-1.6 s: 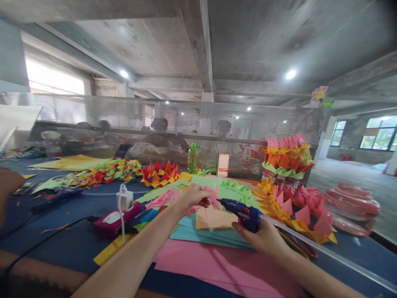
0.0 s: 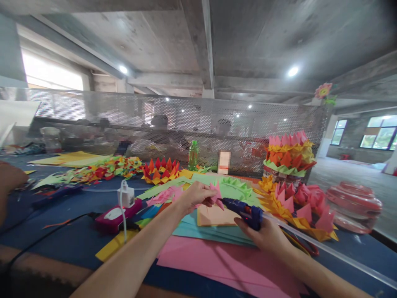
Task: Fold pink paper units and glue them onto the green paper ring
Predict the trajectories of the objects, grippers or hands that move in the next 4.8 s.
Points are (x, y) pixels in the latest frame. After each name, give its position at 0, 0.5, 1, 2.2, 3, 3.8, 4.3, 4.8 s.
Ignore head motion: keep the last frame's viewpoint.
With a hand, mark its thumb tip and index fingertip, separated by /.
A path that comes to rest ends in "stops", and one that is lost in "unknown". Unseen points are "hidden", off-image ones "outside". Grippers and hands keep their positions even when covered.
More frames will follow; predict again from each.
left hand: (219, 191)/(218, 194) (216, 188)/(216, 191) (215, 186)/(214, 189) (218, 190)/(217, 192) (221, 193)/(219, 197) (216, 187)/(216, 189) stops
right hand: (237, 218)/(241, 223) (237, 217)/(240, 222) (238, 217)/(240, 220) (239, 217)/(246, 226) (239, 216)/(250, 227) stops

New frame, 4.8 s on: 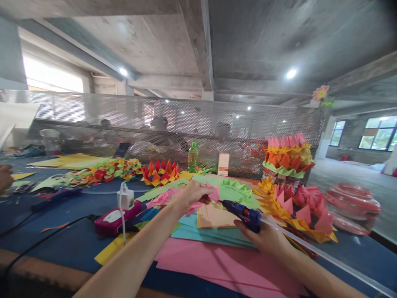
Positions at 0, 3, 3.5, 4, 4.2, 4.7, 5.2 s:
blue hot glue gun: (244, 214) hidden (381, 265) stops
folded pink paper petal: (213, 193) (211, 186) (209, 188) (207, 183) (205, 180) (213, 188) (223, 209)
green folded paper ring: (235, 193) (235, 193) (235, 193) (230, 192) (228, 191) (223, 210) (235, 208)
left hand: (215, 188)/(214, 191) (210, 182)/(210, 185) (209, 183)/(210, 187) (206, 177)/(206, 178) (204, 175)/(205, 178) (216, 188)/(214, 194) (228, 207)/(224, 217)

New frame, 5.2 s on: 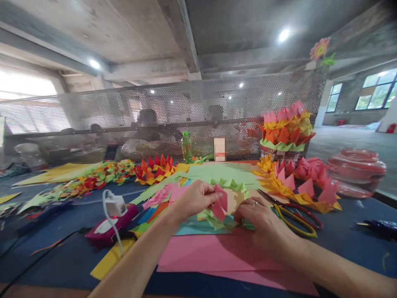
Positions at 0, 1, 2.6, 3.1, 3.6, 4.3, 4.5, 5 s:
folded pink paper petal: (221, 199) (225, 208) hidden (225, 204) (226, 206) (228, 210) stops
green folded paper ring: (228, 204) (227, 207) (225, 208) (213, 199) (219, 199) (224, 211) stops
left hand: (226, 196)/(222, 207) (228, 209)/(217, 219) unknown
right hand: (238, 227)/(238, 225) (237, 226)/(238, 223) (238, 227)/(238, 225) (244, 226)/(243, 241) (239, 230)/(238, 240) (236, 235)/(235, 235) (235, 234)/(241, 236) (237, 231)/(244, 231)

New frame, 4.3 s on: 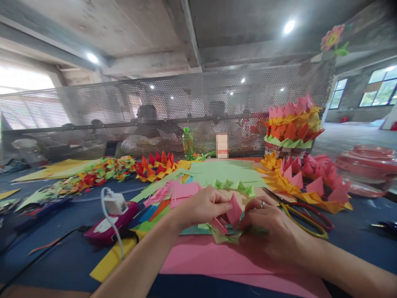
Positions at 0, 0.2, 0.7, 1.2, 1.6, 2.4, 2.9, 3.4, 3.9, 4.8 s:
left hand: (237, 210)/(236, 224) (237, 212)/(232, 225) (239, 212)/(236, 226) (242, 215)/(240, 227) (237, 215)/(237, 229) (234, 221)/(227, 233) (244, 220)/(235, 235) (243, 237)/(248, 200) (246, 228)/(252, 201) (239, 228)/(251, 201)
right hand: (242, 236)/(242, 236) (242, 235)/(248, 237) (243, 232)/(250, 232) (241, 230)/(252, 233) (240, 227)/(251, 231) (239, 227)/(251, 232) (239, 227)/(250, 232) (241, 225)/(250, 229) (241, 221)/(249, 224) (244, 223)/(250, 229)

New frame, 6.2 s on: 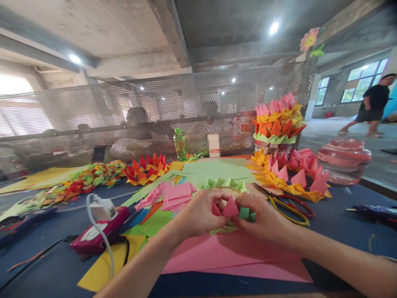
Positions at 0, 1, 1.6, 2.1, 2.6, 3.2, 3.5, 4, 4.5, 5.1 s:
folded pink paper petal: (230, 208) (227, 205) (228, 199) (228, 198) (230, 207) (232, 214) (234, 214) (216, 183) (215, 204) (219, 206)
green folded paper ring: (225, 204) (224, 203) (227, 200) (227, 200) (220, 202) (220, 204) (222, 203) (221, 178) (219, 196) (223, 186)
left hand: (225, 223)/(235, 215) (225, 220)/(233, 208) (224, 213)/(227, 197) (220, 216)/(222, 214) (208, 174)/(209, 182) (208, 204)/(194, 210) (204, 206)/(200, 204) (202, 172)/(199, 172) (198, 179)/(196, 180) (210, 176)/(207, 176)
right hand: (236, 217)/(234, 221) (234, 218)/(237, 222) (234, 214)/(236, 219) (235, 213)/(238, 217) (234, 204)/(237, 209) (242, 186)/(244, 183) (241, 188)/(242, 183) (241, 178)/(240, 176) (242, 181)/(241, 175) (246, 171)/(239, 165)

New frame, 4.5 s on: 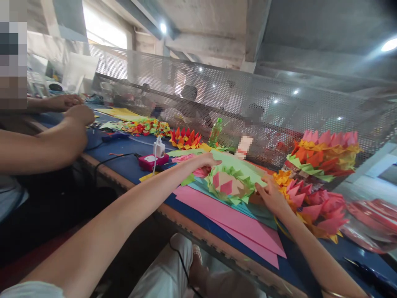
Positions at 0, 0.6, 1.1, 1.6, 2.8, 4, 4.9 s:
folded pink paper petal: (226, 187) (232, 187) (226, 178) (230, 176) (234, 174) stops
green folded paper ring: (231, 184) (241, 176) (240, 176) stops
left hand: (221, 164)/(218, 164) (233, 165)/(230, 164) unknown
right hand: (256, 184)/(256, 181) (266, 175)/(260, 170) (259, 179)/(258, 175) (243, 192)/(242, 182) (245, 185)/(246, 182) (249, 187)/(247, 184) (249, 189)/(245, 185)

